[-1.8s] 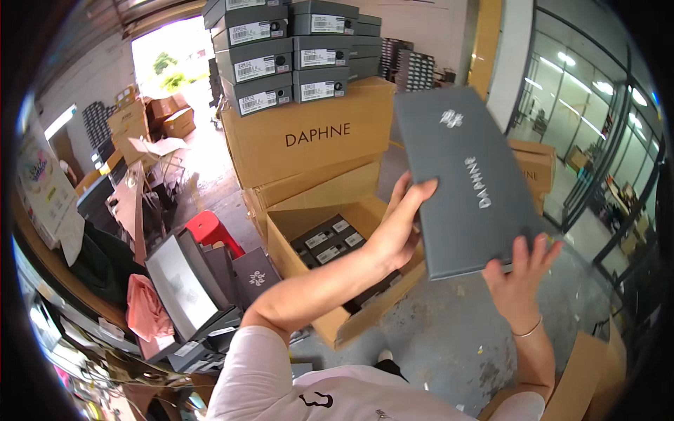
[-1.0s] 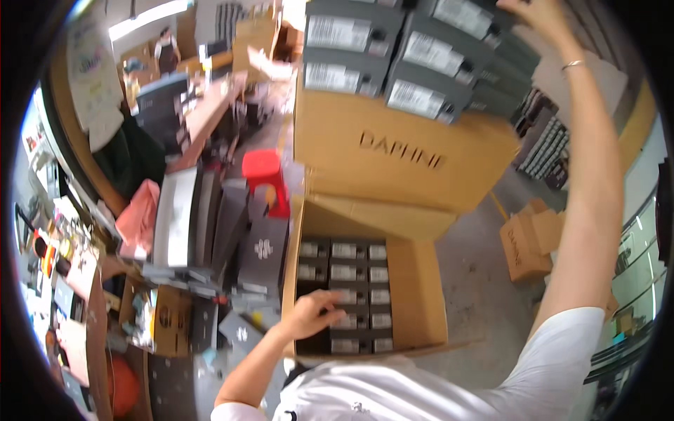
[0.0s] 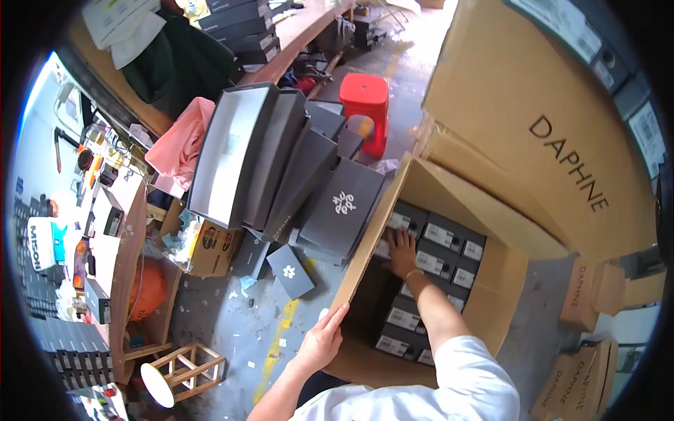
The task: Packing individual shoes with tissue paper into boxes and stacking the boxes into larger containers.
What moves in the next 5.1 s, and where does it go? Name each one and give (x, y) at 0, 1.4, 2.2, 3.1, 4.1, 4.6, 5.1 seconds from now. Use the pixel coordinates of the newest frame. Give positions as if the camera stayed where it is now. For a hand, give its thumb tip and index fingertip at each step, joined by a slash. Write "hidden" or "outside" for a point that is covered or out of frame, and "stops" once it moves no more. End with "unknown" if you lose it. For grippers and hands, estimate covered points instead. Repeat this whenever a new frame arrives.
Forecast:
dark grey Daphne shoebox: (406, 219) (406, 219) (437, 231) (168, 372) (75, 272) (78, 307) (85, 242)
right hand: (385, 266)/(389, 232) (416, 260)/(423, 238) (408, 242)/(406, 203) (201, 406)/(148, 348) (76, 277)/(62, 272) (81, 304)/(68, 301) (106, 262)/(96, 252)

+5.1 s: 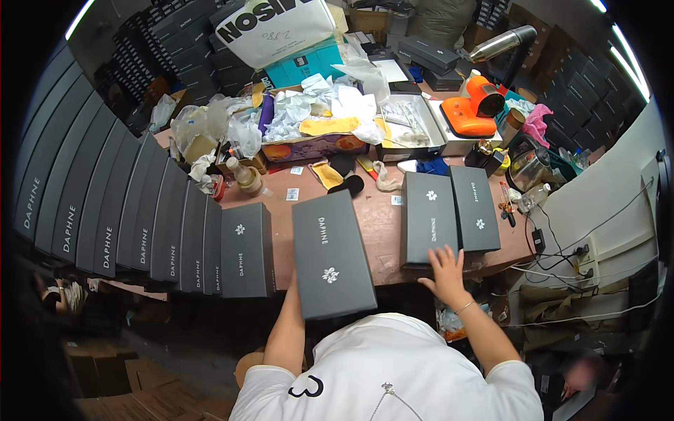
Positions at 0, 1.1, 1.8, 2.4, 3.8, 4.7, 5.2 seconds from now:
grey shoebox lid with white inside: hidden (388, 193) (447, 217) stops
white foam packing sheet: hidden (331, 254) (371, 243) (378, 247) (331, 251) (319, 251) (329, 254)
white tissue shoe bag: hidden hidden (323, 234) (323, 234) (343, 221) (382, 215) (382, 215)
right hand: (424, 280)/(428, 250) (406, 221)/(413, 198) (390, 225)/(387, 213) (379, 199)/(378, 192) (348, 217)/(345, 205) (365, 260)/(364, 242) (362, 269)/(365, 255)

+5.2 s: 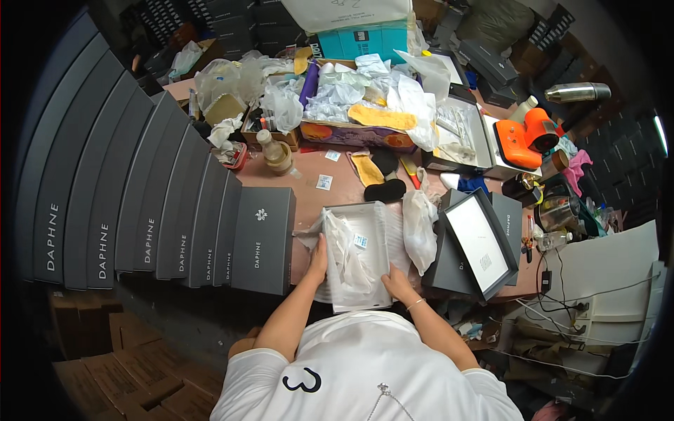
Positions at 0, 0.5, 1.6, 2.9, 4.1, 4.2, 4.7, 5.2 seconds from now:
dark grey Daphne shoebox base: (356, 256) (361, 254) (377, 240) stops
white foam packing sheet: (356, 261) (353, 261) (394, 242) stops
gold strappy sandal: hidden hidden (341, 264) (346, 254) (343, 331) (342, 332) (342, 335) (347, 318)
white tissue shoe bag: (349, 253) (349, 253) (343, 268) (349, 194) stops
left hand: (322, 237)/(325, 233) (318, 242)/(313, 239) (283, 247)/(311, 233) (355, 251)/(360, 238) (358, 309)/(358, 298) (356, 310)/(358, 303) (356, 313)/(355, 303) (350, 304)/(348, 286)
right hand: (383, 277)/(387, 262) (377, 268)/(390, 244) (384, 285)/(381, 261) (395, 271)/(388, 251) (379, 297)/(367, 299) (378, 298)/(367, 300) (373, 296)/(363, 299) (383, 281)/(374, 280)

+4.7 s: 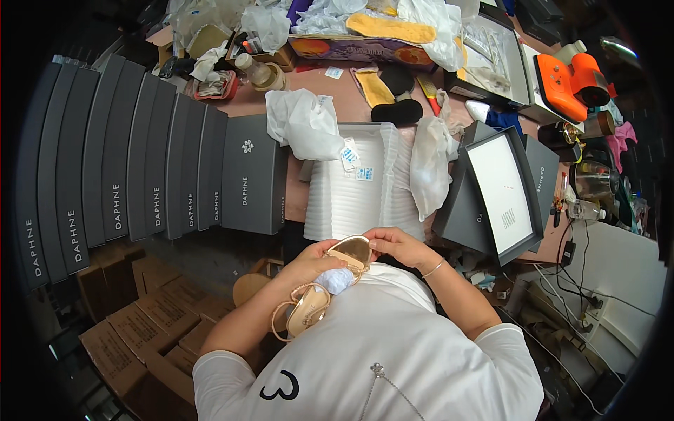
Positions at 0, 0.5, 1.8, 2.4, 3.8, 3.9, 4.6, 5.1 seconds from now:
gold strappy sandal: (326, 288) (331, 269) (350, 171) stops
gold strappy sandal: hidden hidden (397, 200) (375, 168) (355, 234) (357, 239) (348, 241) (327, 267)
white tissue shoe bag: (432, 163) (432, 163) (404, 180) (365, 208) (330, 109) stops
left hand: (346, 263)/(349, 248) (335, 255)/(341, 228) (365, 208)/(388, 201) (345, 218)/(357, 202) (361, 231)/(372, 230) (363, 238)/(373, 236) (350, 204)/(356, 198) (336, 239)/(346, 224)
right hand: (369, 243)/(359, 244) (382, 226)/(372, 223) (417, 218)/(423, 195) (364, 270)/(369, 264) (385, 234)/(391, 201) (379, 232)/(384, 197) (374, 232)/(375, 211) (397, 119)/(395, 116)

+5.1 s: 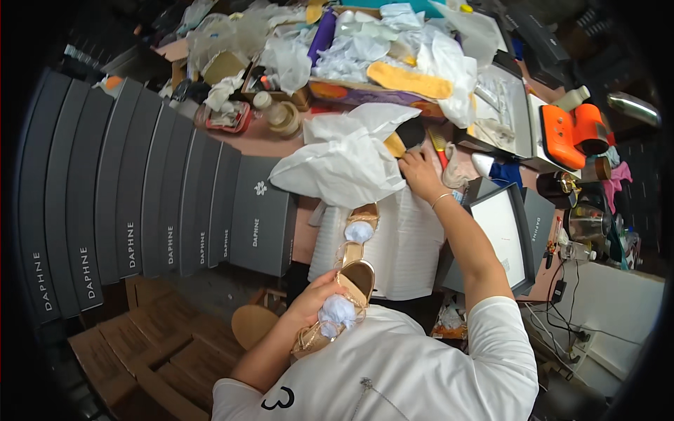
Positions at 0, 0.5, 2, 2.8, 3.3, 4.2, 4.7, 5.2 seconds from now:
gold strappy sandal: (335, 313) (335, 312) (364, 341) (359, 333) (357, 333) (375, 312) (370, 310) (356, 289)
black oval sponge pad: (418, 166) (416, 156) (401, 312) (414, 309) (383, 275) (441, 173) stops
left hand: (345, 288)/(353, 273) (339, 288)/(346, 272) (381, 323)/(392, 307) (373, 311)/(380, 292) (373, 310)/(382, 296) (367, 297)/(361, 268) (368, 292)/(359, 262) (359, 270)/(372, 268)
right hand: (404, 169)/(402, 166) (424, 148)/(418, 132) (400, 323)/(404, 319) (418, 316)/(422, 303) (388, 295)/(386, 288) (389, 309)/(391, 289) (380, 296)/(383, 291) (386, 302)/(385, 294)

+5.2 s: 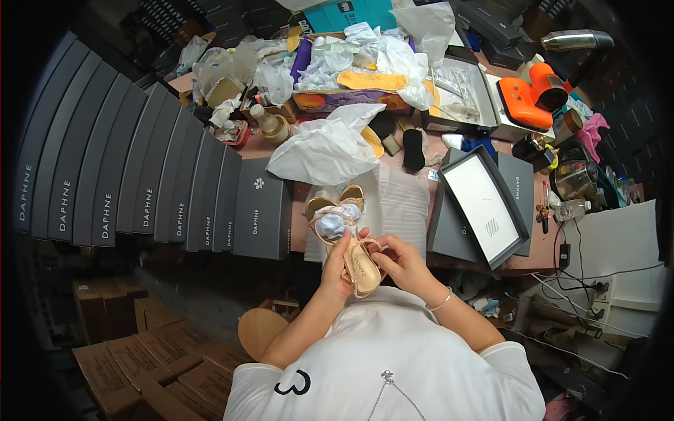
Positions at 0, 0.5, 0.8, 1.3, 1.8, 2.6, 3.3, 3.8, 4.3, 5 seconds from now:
gold strappy sandal: (345, 247) (326, 232) (313, 233) (316, 234) (313, 232) (352, 238) (340, 238) (300, 211) (295, 211) (280, 215)
black oval sponge pad: (413, 149) (413, 149) (413, 149) (413, 149) (413, 149) (413, 149) (413, 149) (414, 145) (320, 234) (413, 172)
left hand: (346, 230)/(360, 230) (334, 222)/(341, 226) (316, 226)/(318, 227) (320, 228)/(325, 228) (313, 225)/(324, 225) (344, 237)/(346, 217) (335, 230)/(352, 220) (311, 221)/(316, 201) (298, 199)/(307, 200) (290, 221)/(295, 219)
right hand: (374, 256)/(372, 249) (359, 297)/(363, 253) (347, 282)/(349, 261) (344, 292)/(350, 272) (347, 288)/(347, 270) (354, 279)/(359, 227) (352, 235)/(343, 218) (409, 156)/(418, 141) (339, 252)/(320, 237) (416, 186)/(419, 165)

